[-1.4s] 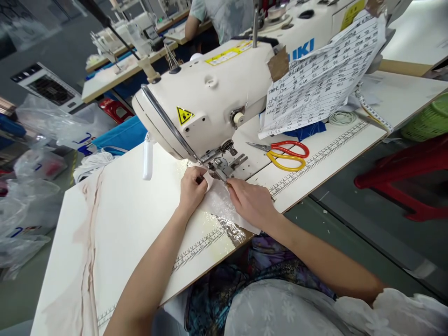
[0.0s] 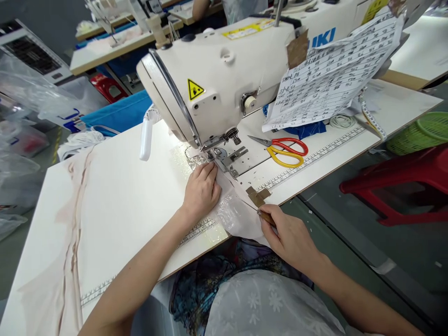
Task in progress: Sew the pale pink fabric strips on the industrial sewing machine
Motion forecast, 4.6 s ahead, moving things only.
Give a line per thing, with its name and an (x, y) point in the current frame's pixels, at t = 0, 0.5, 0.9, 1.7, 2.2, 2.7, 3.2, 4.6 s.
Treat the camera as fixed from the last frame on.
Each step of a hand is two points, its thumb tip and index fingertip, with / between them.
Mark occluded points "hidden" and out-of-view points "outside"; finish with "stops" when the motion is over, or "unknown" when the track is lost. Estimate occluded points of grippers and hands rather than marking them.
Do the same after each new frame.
pale pink fabric piece: (238, 209) (239, 209) (238, 208) (226, 194) (221, 188) (205, 168) (196, 163) (189, 151)
wooden-handled awl: (265, 217) (255, 207) (252, 207) (239, 196) (239, 201) (245, 204) (260, 199) hidden
long pale pink binding strip: hidden hidden hidden hidden hidden hidden (249, 207) (236, 191)
left hand: (216, 181)/(221, 167) (220, 185)/(222, 170) (223, 189)/(225, 174) (216, 182)/(218, 168) (216, 182)/(220, 169) (220, 185)/(222, 172) (223, 185)/(223, 173) (216, 179)/(217, 168)
right hand: (264, 217)/(258, 215) (261, 212)/(252, 211) (257, 210)/(248, 209) (243, 201)/(237, 197) (240, 206)/(236, 201) (246, 208)/(240, 205) (258, 203)/(254, 200) (241, 195)/(234, 190)

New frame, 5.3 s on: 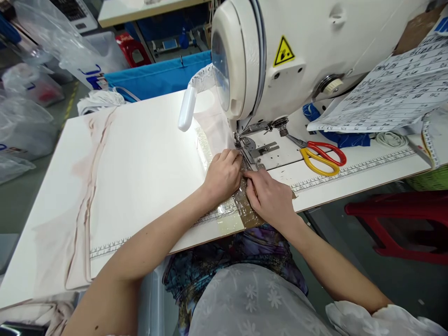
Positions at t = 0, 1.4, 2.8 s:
pale pink fabric piece: (216, 131) (216, 121) (216, 121)
long pale pink binding strip: hidden (270, 192) (228, 242)
left hand: (237, 168)/(243, 159) (227, 300)/(231, 305) (211, 258)/(207, 262)
right hand: (249, 179)/(245, 175) (256, 233)/(247, 228) (258, 228)/(253, 222)

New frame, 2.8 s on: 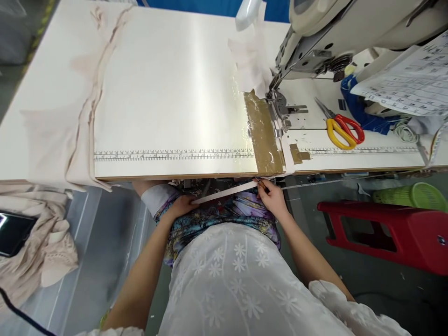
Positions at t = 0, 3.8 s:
long pale pink binding strip: (225, 193) (262, 225)
left hand: (206, 203)/(201, 207) (151, 278)/(180, 274)
right hand: (258, 186)/(253, 182) (291, 212)/(306, 225)

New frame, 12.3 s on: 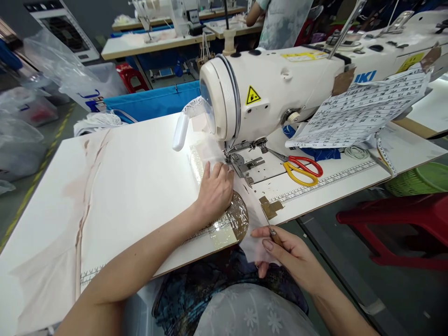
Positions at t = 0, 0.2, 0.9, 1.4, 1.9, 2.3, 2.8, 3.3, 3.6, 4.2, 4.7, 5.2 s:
pale pink fabric piece: (252, 215) (248, 219) (244, 217) (247, 212) (249, 207) (259, 219) (246, 262) (246, 215) (240, 213) (240, 212) (241, 211) (280, 247)
wooden-handled awl: (275, 237) (270, 235) (270, 235) (280, 243) (279, 238) (288, 249) (292, 264) (257, 188) (248, 185) (246, 183) (246, 184) (306, 267)
left hand: (229, 183)/(232, 173) (227, 180)/(234, 173) (227, 177)/(231, 169) (234, 185)/(235, 173) (235, 187)/(236, 175) (233, 185)/(234, 173) (226, 169)/(228, 172) (231, 167)/(229, 172) (228, 165)/(227, 170) (226, 165)/(222, 169) (225, 170)/(230, 172) (230, 177)/(234, 175)
right hand: (263, 238)/(251, 236) (259, 236)/(249, 235) (259, 231)/(250, 233) (269, 239)/(259, 240) (269, 234)/(258, 233) (276, 245)/(263, 240) (278, 260)/(252, 255) (258, 190)/(251, 185) (248, 187)/(242, 179) (246, 184)/(240, 179) (249, 187)/(244, 183) (299, 264)/(284, 255)

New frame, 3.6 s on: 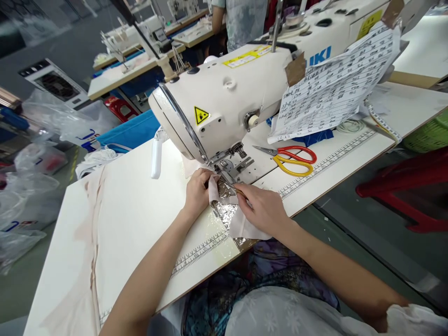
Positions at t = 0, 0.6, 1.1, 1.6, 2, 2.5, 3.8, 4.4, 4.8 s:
pale pink fabric piece: (238, 222) (238, 221) (238, 221) (283, 253) (281, 254) (279, 255) (250, 236) (241, 228) (239, 227)
wooden-handled awl: (239, 192) (238, 190) (238, 191) (312, 272) (311, 270) (304, 251) (267, 218) (255, 207) (251, 203)
left hand: (216, 176)/(218, 180) (215, 176)/(212, 181) (214, 181)/(220, 182) (220, 187)/(226, 184) (221, 194)/(227, 184) (215, 194)/(224, 180) (214, 189)/(224, 179) (214, 190)/(221, 180) (217, 192)/(224, 184)
right hand: (240, 194)/(233, 187) (237, 192)/(232, 186) (240, 194)/(236, 190) (305, 269)/(288, 262) (303, 269)/(289, 267) (290, 253)/(283, 255) (260, 219)/(252, 219) (249, 208)/(241, 208) (245, 204)/(238, 203)

